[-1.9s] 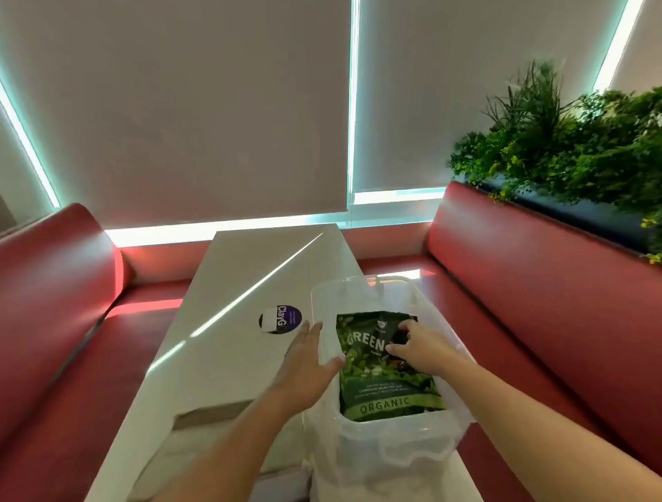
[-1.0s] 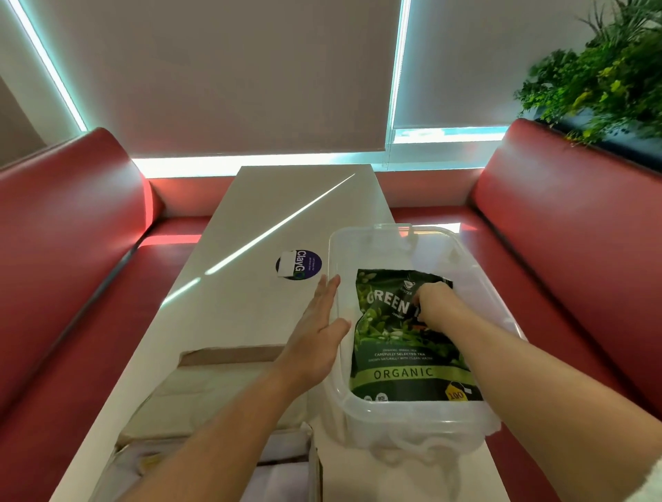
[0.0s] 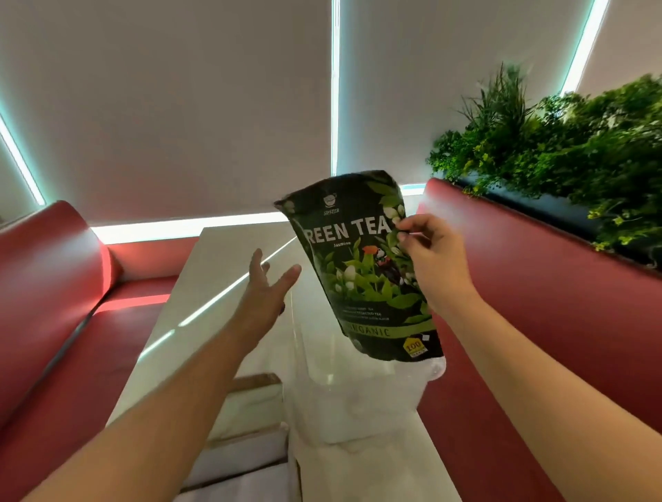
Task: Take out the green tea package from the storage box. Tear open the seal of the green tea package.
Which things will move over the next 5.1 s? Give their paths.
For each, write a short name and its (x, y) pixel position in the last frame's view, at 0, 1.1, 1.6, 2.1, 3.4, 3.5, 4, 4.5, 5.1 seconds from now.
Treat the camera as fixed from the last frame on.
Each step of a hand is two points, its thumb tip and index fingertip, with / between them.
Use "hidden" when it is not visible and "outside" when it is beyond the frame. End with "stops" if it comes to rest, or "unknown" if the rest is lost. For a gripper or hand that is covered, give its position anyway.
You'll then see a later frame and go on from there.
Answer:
green tea pouch: (364, 271) outside outside outside outside outside outside outside outside
left hand: (298, 261)/(262, 243) outside/(327, 497) (354, 437)/(364, 469) (349, 437)/(355, 476) (363, 453)/(367, 490) (351, 447)/(362, 478) (306, 440)/(296, 491) (357, 468)/(355, 370) (361, 439)/(366, 463)
right hand: (401, 236)/(397, 229) (359, 428)/(359, 435) (352, 477)/(359, 491) outside/(361, 501) (362, 474)/outside (386, 475)/outside (460, 444)/(486, 474) (432, 466)/(455, 485) (459, 483)/outside

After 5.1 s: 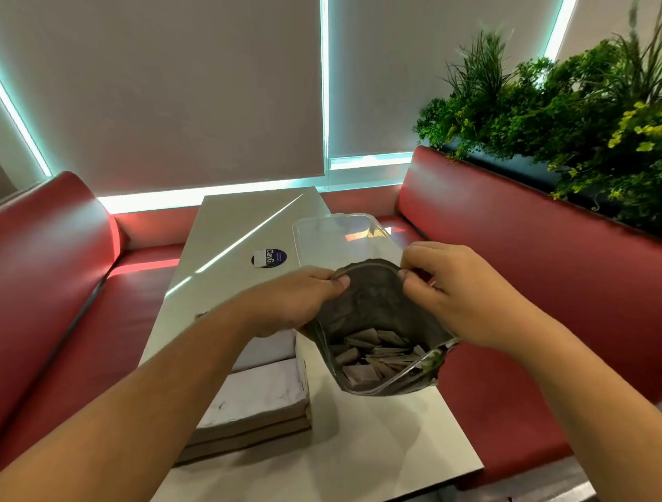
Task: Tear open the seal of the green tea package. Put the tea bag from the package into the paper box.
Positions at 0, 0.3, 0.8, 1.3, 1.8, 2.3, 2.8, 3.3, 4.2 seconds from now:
green tea pouch: (378, 331) (334, 301) (206, 262) (167, 284) (158, 286) (137, 288) (123, 215) (134, 235) (211, 295)
left hand: (350, 276)/(353, 295) (304, 234)/(307, 260) (162, 170)/(185, 204) (111, 222)/(132, 202) (107, 242)/(120, 214) (90, 245)/(118, 215) (60, 223)/(81, 188) (75, 218)/(94, 188) (186, 264)/(190, 254)
right hand: (402, 271)/(414, 287) (361, 228)/(377, 250) (243, 258)/(249, 228) (195, 281)/(191, 252) (177, 288)/(188, 269) (152, 304)/(158, 282) (141, 257)/(177, 205) (163, 258)/(172, 218) (246, 294)/(244, 265)

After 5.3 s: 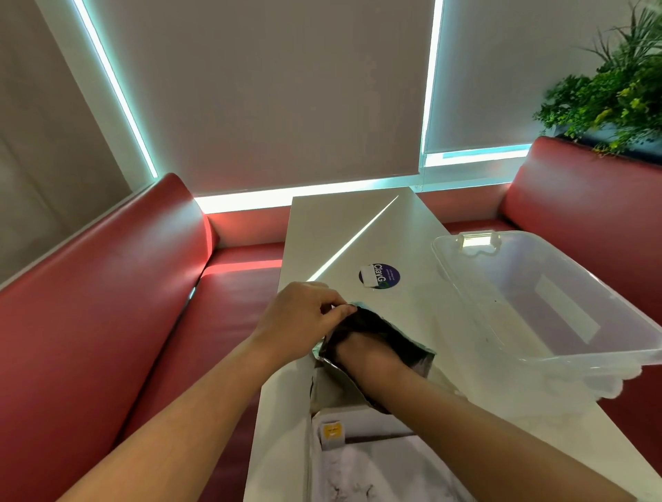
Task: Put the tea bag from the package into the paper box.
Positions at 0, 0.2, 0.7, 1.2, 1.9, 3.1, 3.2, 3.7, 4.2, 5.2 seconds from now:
green tea pouch: (374, 340) (367, 332) (369, 326) (366, 339) (364, 346) (357, 350) (356, 347) (347, 281) (342, 269) (340, 292)
bunch of tea bags with yellow tags: hidden (349, 354) (403, 385) (363, 469) (373, 491) (374, 486) stops
left hand: (354, 304)/(350, 309) (356, 300)/(350, 304) (357, 295)/(351, 295) (350, 295)/(345, 294) (350, 302)/(345, 302) (311, 339)/(319, 340) (308, 331)/(315, 330) (291, 255)/(296, 263) (280, 247)/(286, 251) (282, 273)/(286, 278)
right hand: (340, 349)/(338, 347) (365, 378)/(353, 352) (424, 399)/(413, 373) (380, 461)/(370, 447) (390, 477)/(381, 427) (392, 372)/(384, 322) (393, 368)/(387, 318) (396, 336)/(406, 273) (394, 328)/(405, 264) (383, 332)/(389, 271)

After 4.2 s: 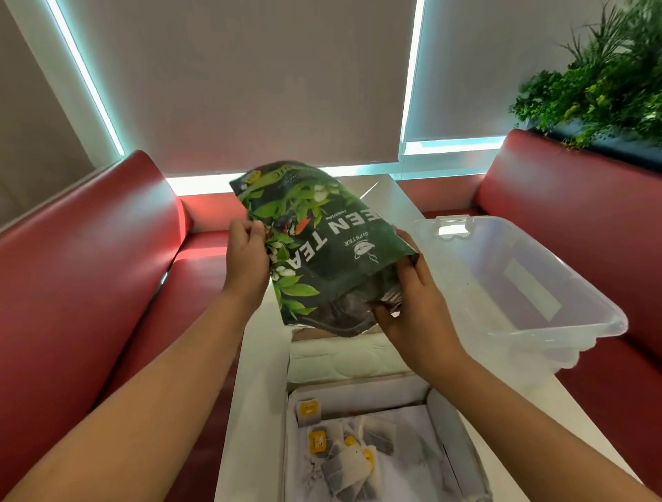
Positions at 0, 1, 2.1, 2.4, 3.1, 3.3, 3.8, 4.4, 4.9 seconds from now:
green tea pouch: (321, 246) (318, 270) (335, 311) (343, 313) (347, 306) (348, 305) (349, 312) (353, 325) (348, 319)
bunch of tea bags with yellow tags: hidden hidden hidden hidden hidden (340, 337) (362, 359) (399, 466) (400, 468)
left hand: (257, 223)/(263, 227) (259, 251)/(263, 256) (335, 314)/(333, 309) (339, 300)/(339, 302) (339, 292)/(339, 295) stops
right hand: (372, 304)/(384, 240) (361, 308)/(367, 248) (358, 344)/(363, 293) (369, 359)/(373, 313) (341, 339)/(325, 317) (348, 337)/(332, 316) (377, 384)/(367, 362) (400, 453)/(380, 412) (364, 363)/(351, 337)

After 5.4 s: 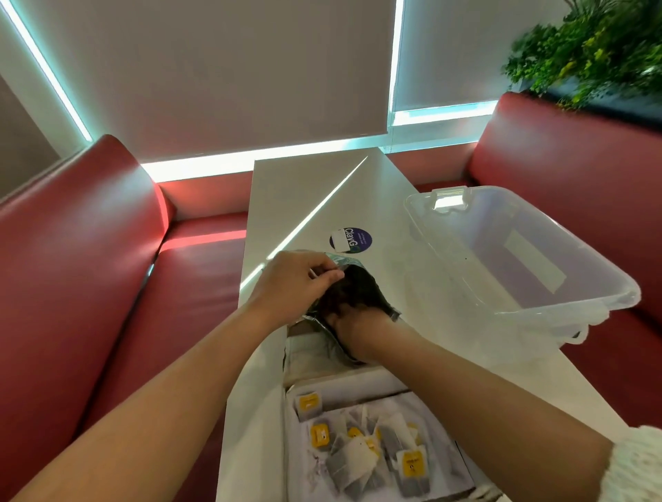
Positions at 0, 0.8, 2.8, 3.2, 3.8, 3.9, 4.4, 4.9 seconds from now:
green tea pouch: (350, 295) (343, 299) (319, 187) (329, 231) (345, 310) (345, 310) (352, 311) (358, 319)
bunch of tea bags with yellow tags: hidden (350, 328) (380, 431) stops
left hand: (342, 272)/(340, 275) (333, 278)/(333, 278) (317, 211)/(317, 206) (306, 224)/(306, 223) (315, 286)/(311, 292) (320, 288)/(316, 293) (340, 285)/(335, 286) (352, 292)/(374, 280)
right hand: (345, 340)/(326, 308) (365, 348)/(342, 321) unknown

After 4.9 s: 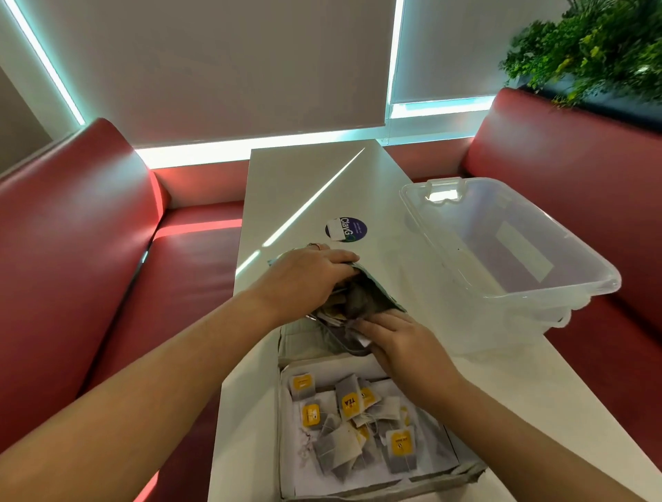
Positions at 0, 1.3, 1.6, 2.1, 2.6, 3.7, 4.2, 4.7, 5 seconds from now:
green tea pouch: (352, 300) (346, 287) (343, 292) (345, 298) (345, 295) (349, 288) (350, 280) (337, 296) (343, 295)
tea bag with yellow tag: (360, 336) (363, 403) stops
bunch of tea bags with yellow tags: hidden hidden (350, 338) (325, 435) (323, 442) (340, 456) stops
bunch of tea bags with yellow tags: hidden hidden hidden hidden hidden hidden hidden (336, 310) (376, 367)
left hand: (346, 274)/(368, 263) (316, 281)/(356, 250) (315, 285)/(352, 251) (313, 282)/(353, 250) (314, 280)/(351, 247) (317, 277)/(356, 248) (319, 274)/(358, 241) (314, 272)/(343, 268) (320, 271)/(339, 248)
right hand: (368, 347)/(352, 327) (339, 308)/(331, 301) (364, 351)/(343, 339) (330, 431)/(309, 422) (330, 427)/(313, 417) (356, 331)/(336, 299) (351, 317)/(344, 301) (365, 334)/(344, 312) (387, 381)/(368, 360)

